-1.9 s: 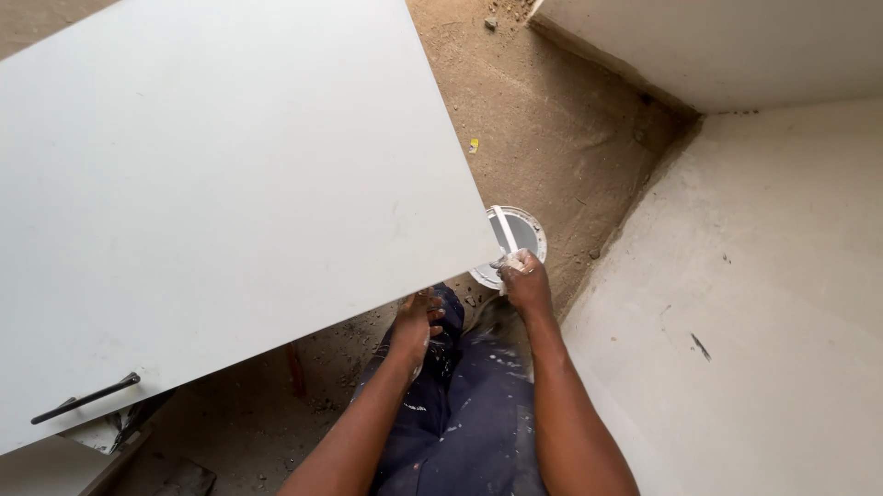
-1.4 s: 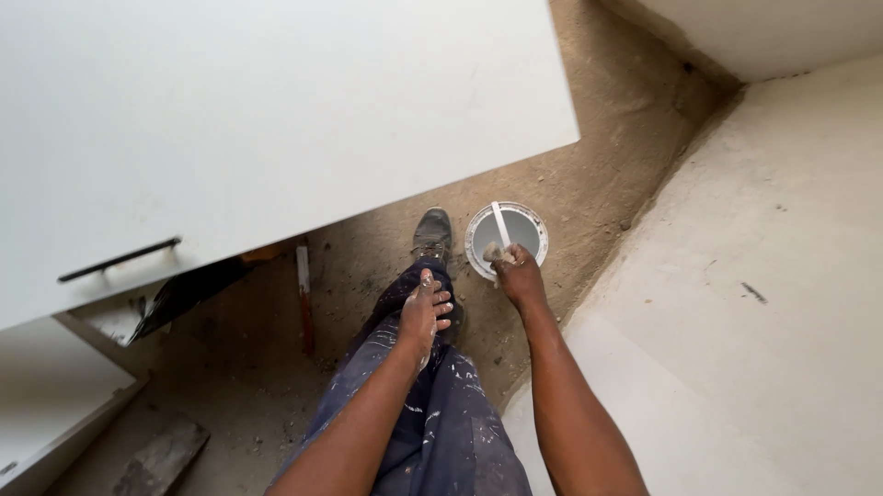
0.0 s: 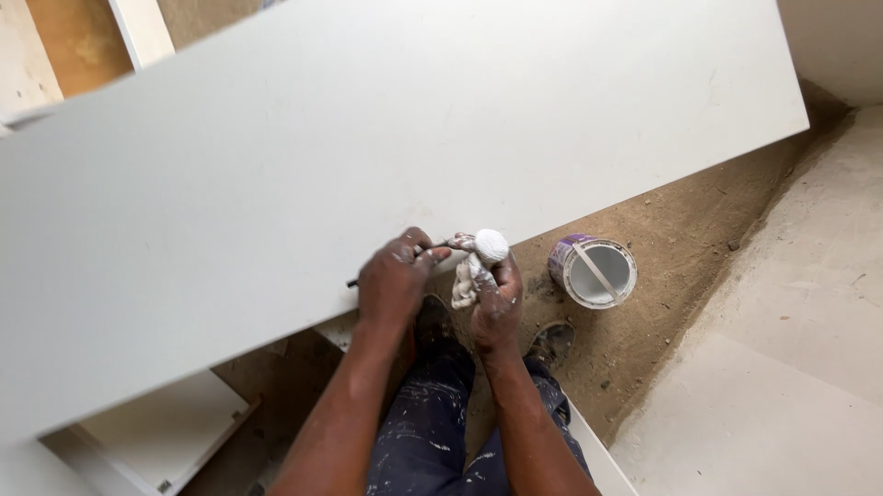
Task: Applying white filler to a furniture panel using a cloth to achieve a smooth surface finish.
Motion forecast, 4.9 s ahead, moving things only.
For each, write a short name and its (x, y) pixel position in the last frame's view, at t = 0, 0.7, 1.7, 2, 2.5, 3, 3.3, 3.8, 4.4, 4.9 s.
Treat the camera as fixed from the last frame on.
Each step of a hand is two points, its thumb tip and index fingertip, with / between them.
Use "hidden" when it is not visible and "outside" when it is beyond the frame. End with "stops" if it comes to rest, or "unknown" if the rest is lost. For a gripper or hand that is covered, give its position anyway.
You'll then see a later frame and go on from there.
purple and white paint bucket: (595, 271) (595, 271) (598, 267) (622, 254) (664, 182) stops
wadded white cloth: (477, 262) (544, 142) (604, 288) (652, 255) (691, 180) (703, 182) (684, 187) (656, 175) (646, 184) (664, 176)
large white panel with black handle: (373, 172) (354, 185) (426, 27) stops
left hand: (441, 255)/(429, 261) (507, 162)/(505, 159) (612, 291)/(593, 280) (640, 269)/(614, 264) (656, 204)/(631, 210) (669, 176)/(648, 188) (673, 182)/(662, 195) (680, 187)/(669, 199) (671, 181)/(665, 195) (664, 186)/(655, 197)
right hand: (476, 254)/(468, 254) (549, 127)/(534, 117) (607, 281)/(597, 288) (653, 252)/(644, 261) (689, 173)/(684, 187) (701, 183)/(697, 188) (686, 198)/(691, 190) (655, 179)/(657, 180) (652, 195)/(643, 202) (673, 177)/(667, 174)

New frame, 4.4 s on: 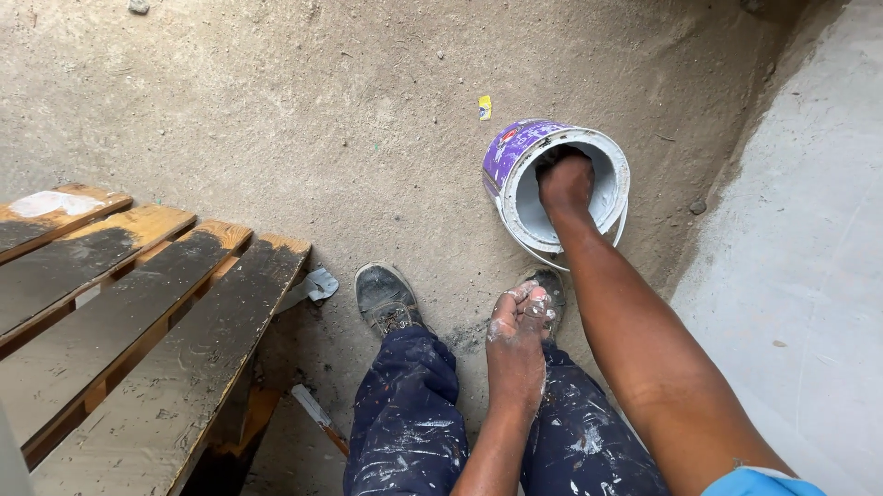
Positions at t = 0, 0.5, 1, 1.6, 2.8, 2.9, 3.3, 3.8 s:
wadded white cloth: (549, 161) (553, 198) (544, 219) (544, 222) (411, 330) (326, 286) hidden hidden
right hand: (561, 176)/(551, 191) (565, 198)/(555, 192) (553, 208)/(547, 204) (553, 200)/(564, 205) (392, 365)/(410, 266) (292, 304)/(348, 210) unknown

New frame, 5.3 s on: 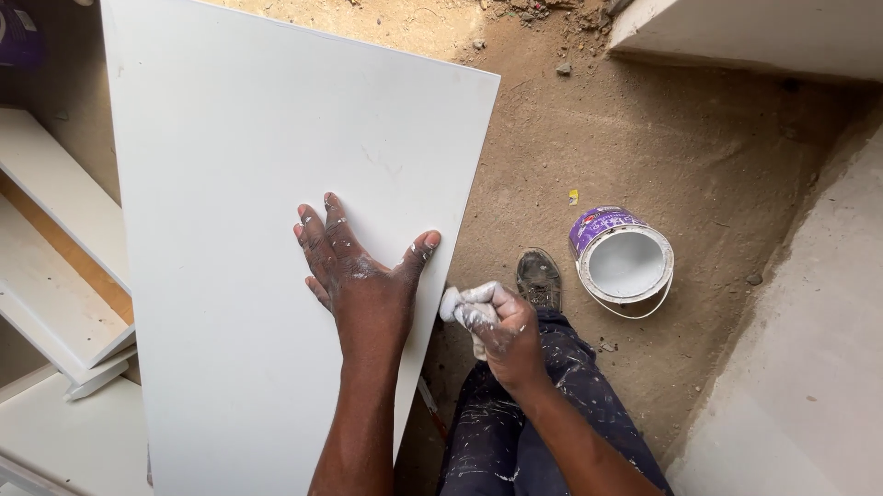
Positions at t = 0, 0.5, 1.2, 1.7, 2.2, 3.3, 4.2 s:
wadded white cloth: (464, 311) (521, 108) (533, 60) (483, 223) (428, 419) (465, 274) (598, 323)
left hand: (434, 234)/(325, 199) (433, 233)/(326, 199) (433, 233)/(324, 198) (403, 279)/(331, 219) (398, 366)/(345, 310) (396, 359)/(344, 306) (558, 428)/(555, 401)
right hand: (464, 313)/(466, 310) (513, 96)/(520, 100) (531, 44)/(531, 48) (478, 215)/(491, 215) (421, 419)/(425, 415) (463, 262)/(470, 269) (591, 324)/(601, 318)

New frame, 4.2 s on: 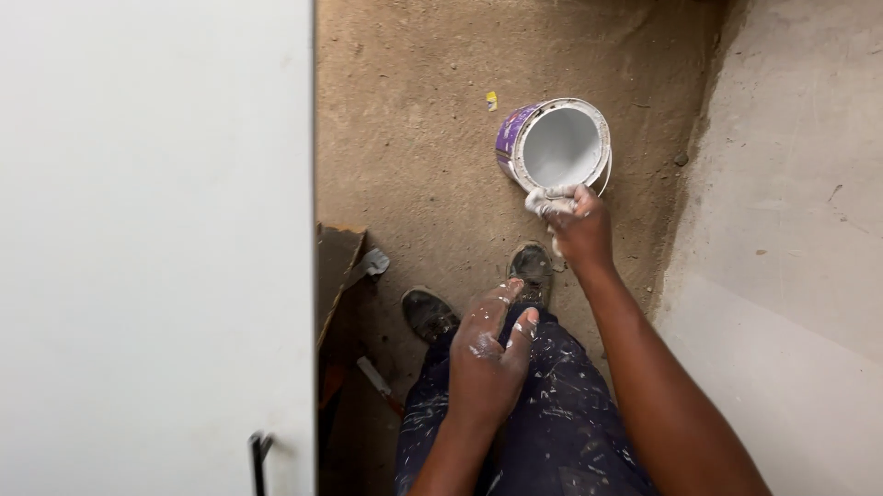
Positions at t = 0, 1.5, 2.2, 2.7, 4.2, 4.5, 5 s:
wadded white cloth: (546, 205) (548, 177) (552, 175) (549, 179) (341, 331) (332, 145) (367, 393)
left hand: (529, 314)/(518, 284) (538, 240)/(523, 230) (541, 242)/(526, 230) (544, 243)/(529, 233) (231, 492)/(276, 486) outside outside
right hand: (538, 208)/(548, 199) (555, 177)/(552, 174) (552, 164)/(555, 168) (546, 174)/(550, 177) (342, 321)/(343, 318) (340, 121)/(339, 137) (361, 396)/(362, 362)

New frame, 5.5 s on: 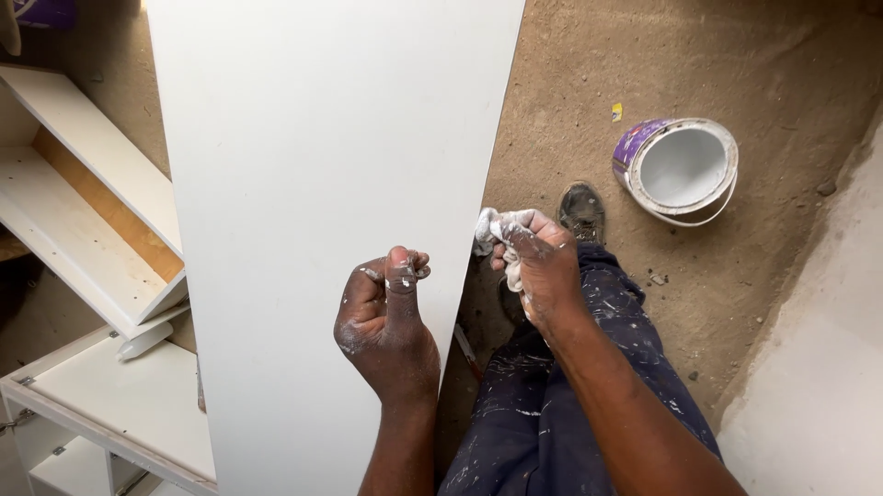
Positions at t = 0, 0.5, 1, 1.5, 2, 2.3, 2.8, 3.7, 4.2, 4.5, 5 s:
wadded white cloth: (495, 238) (537, 37) outside (512, 93) outside (523, 14) (476, 266) (452, 311) (461, 373) (521, 344) (599, 287)
left hand: (398, 256)/(415, 269) (472, 111)/(400, 105) (451, 98)/(388, 114) (443, 111)/(386, 130) (425, 129)/(392, 133) (393, 191)/(381, 185) (395, 351)/(375, 324) (403, 358)/(405, 354) (397, 306)/(399, 301) (395, 337)/(388, 318) (507, 350)/(509, 334)
right hand: (496, 224)/(501, 230) (535, 15)/(534, 25) outside (506, 82)/(508, 90) outside (521, 6)/outside (474, 265)/(477, 258) (447, 311)/(452, 306) (452, 371)/(457, 365) (521, 333)/(520, 324) (604, 278)/(591, 269)

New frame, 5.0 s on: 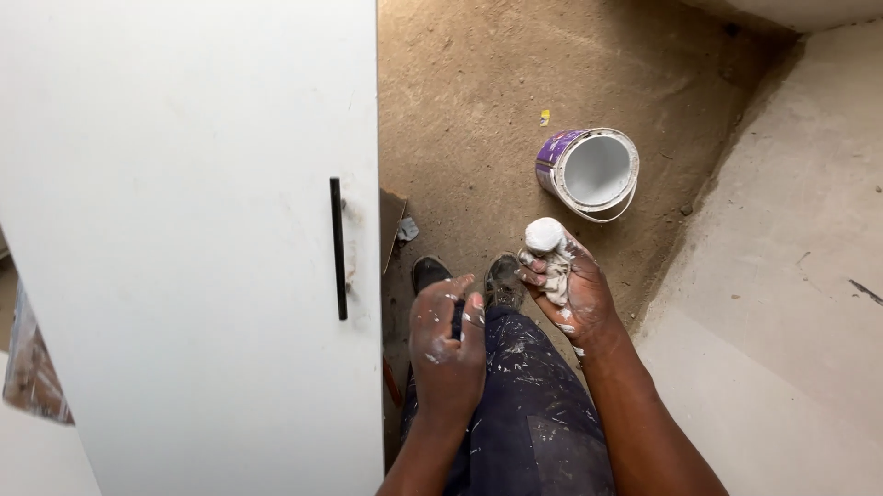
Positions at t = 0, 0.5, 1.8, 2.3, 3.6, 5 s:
wadded white cloth: (549, 251) (584, 233) (603, 204) (590, 162) (586, 199) (574, 204)
left hand: (471, 298)/(470, 284) (513, 279)/(510, 267) (583, 250)/(580, 248) (587, 235)/(585, 234) (575, 242)/(573, 243) (540, 265)/(547, 267)
right hand: (557, 241)/(542, 234) (587, 229)/(582, 219) (606, 195)/(601, 196) (594, 176)/(591, 177) (598, 190)/(601, 190) (577, 194)/(564, 193)

